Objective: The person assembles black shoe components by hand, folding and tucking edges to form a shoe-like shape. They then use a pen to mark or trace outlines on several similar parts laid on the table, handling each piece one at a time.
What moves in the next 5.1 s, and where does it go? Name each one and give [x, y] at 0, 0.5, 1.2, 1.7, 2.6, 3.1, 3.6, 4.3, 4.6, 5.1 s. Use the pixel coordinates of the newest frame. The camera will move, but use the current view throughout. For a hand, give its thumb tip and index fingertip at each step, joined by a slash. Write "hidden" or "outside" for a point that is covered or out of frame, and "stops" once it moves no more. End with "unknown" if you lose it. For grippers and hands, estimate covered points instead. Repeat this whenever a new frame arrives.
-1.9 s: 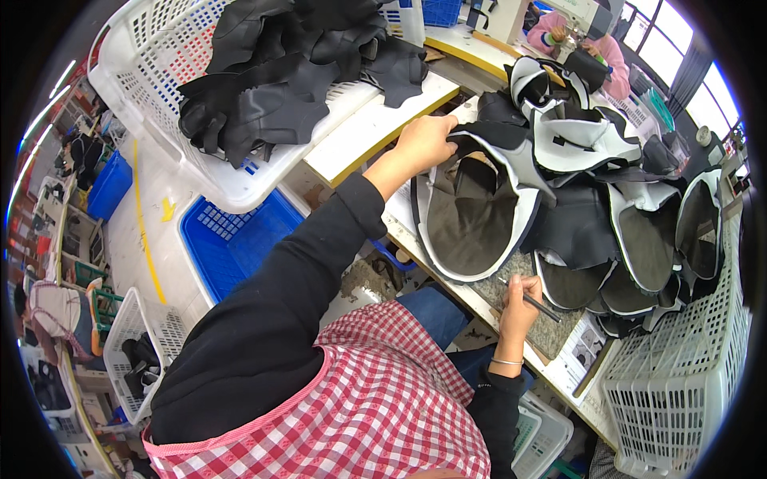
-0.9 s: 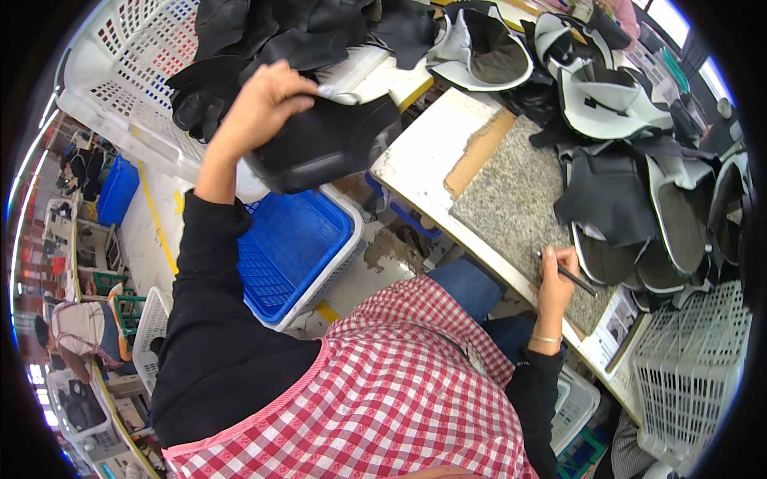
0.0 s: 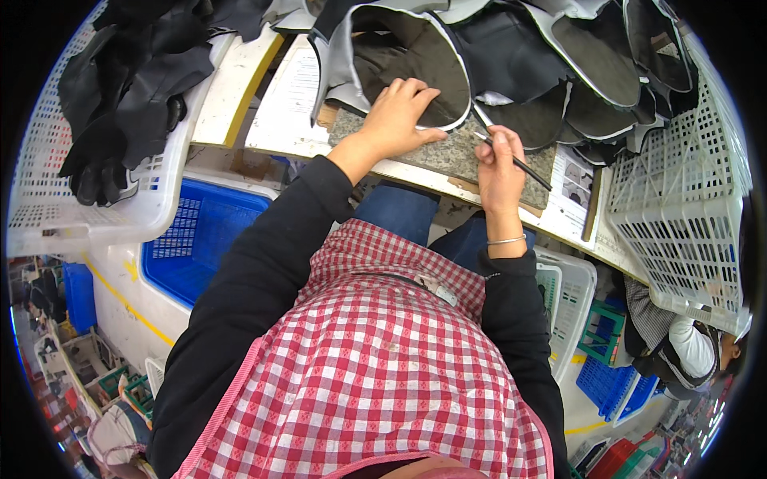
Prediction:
black pen: [523, 166] [505, 144] [485, 140] [507, 151] [511, 159] [526, 158] [519, 159] [470, 135] [469, 136] [505, 144]
black shoe upper with white lining: [393, 66] [384, 81] [388, 82] [383, 75] [344, 15] stops
black shoe upper with white lining: [156, 90] [156, 90] [156, 90] [156, 90] [178, 101] [389, 71] [400, 94] [402, 81] [404, 83] [396, 84]
left hand: [440, 134]/[438, 93] [429, 130]/[419, 111] [429, 114]/[414, 104] [331, 43]/[313, 28] [179, 114]/[173, 109] [333, 2]/outside [392, 133]/[390, 118] [422, 93]/[412, 93] [424, 93]/[410, 91] [426, 90]/[425, 75]
right hand: [501, 133]/[491, 131] [457, 124]/[469, 135] [446, 127]/[460, 139] [467, 130]/[479, 145] [468, 138]/[480, 149] [497, 128]/[498, 142] [487, 132]/[491, 141] [425, 124]/[444, 134] [423, 125]/[442, 134] [464, 122]/[473, 137]

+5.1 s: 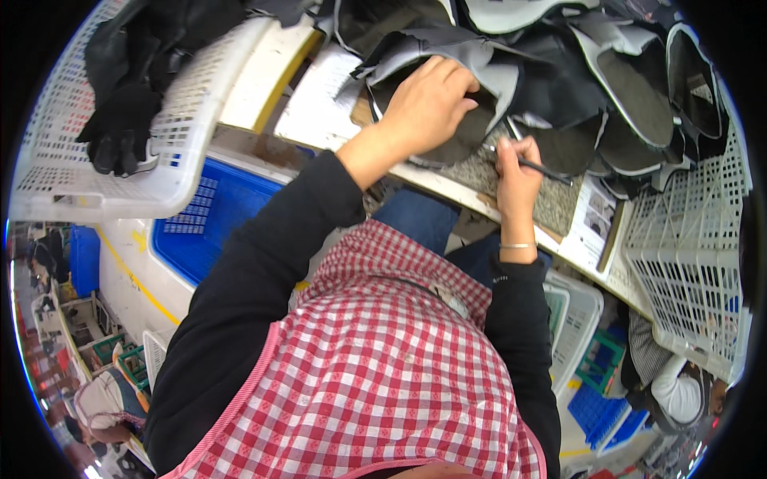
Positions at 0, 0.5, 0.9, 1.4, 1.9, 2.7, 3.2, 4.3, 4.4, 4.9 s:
black pen: [537, 168] [561, 201] [575, 205] hidden hidden hidden hidden hidden hidden hidden
black shoe upper with white lining: [441, 93] [464, 104] [428, 92] [537, 166] [544, 203] [545, 185] [499, 188] [521, 197] [535, 216] [558, 170]
left hand: [467, 103]/[469, 87] [404, 81]/[409, 64] [436, 39]/[417, 37] [463, 100]/[490, 74] [472, 212]/[497, 207] [443, 175]/[474, 178] [418, 209]/[451, 195] [419, 194]/[451, 193] [463, 140]/[510, 151] [447, 178]/[488, 175]
right hand: [500, 140]/[506, 156] [536, 199]/[528, 198] [579, 218]/[576, 225] [579, 220]/[568, 201] [555, 244]/[524, 216] [511, 195]/[514, 161] [493, 222]/[492, 205] [447, 219]/[454, 207] [450, 193]/[463, 183] [521, 171]/[506, 174]

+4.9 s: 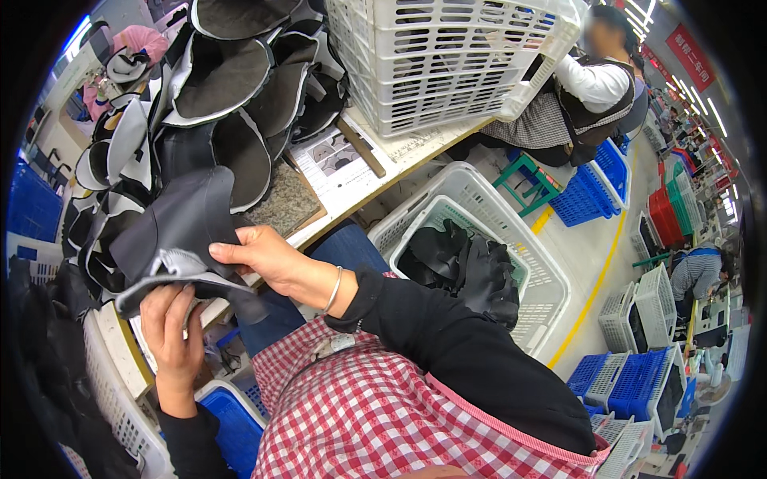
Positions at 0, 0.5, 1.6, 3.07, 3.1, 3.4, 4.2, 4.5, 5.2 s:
black shoe upper with white lining: [186, 242] [181, 218] [201, 314] [318, 333] [320, 332] [313, 330] [307, 333] stops
left hand: [194, 308]/[188, 288] [232, 309]/[231, 286] [189, 380]/[206, 368] [318, 352]/[319, 346] [320, 351]/[323, 345] [313, 352]/[319, 337] [302, 358]/[312, 341] [303, 359]/[312, 341] [309, 351]/[309, 347]
right hand: [213, 247]/[216, 258] [211, 230]/[220, 240] [234, 298]/[230, 278] [334, 353]/[336, 342] [335, 349]/[340, 338] [329, 344]/[338, 336] [320, 348]/[330, 338] [321, 348]/[330, 340] [334, 302]/[337, 287]

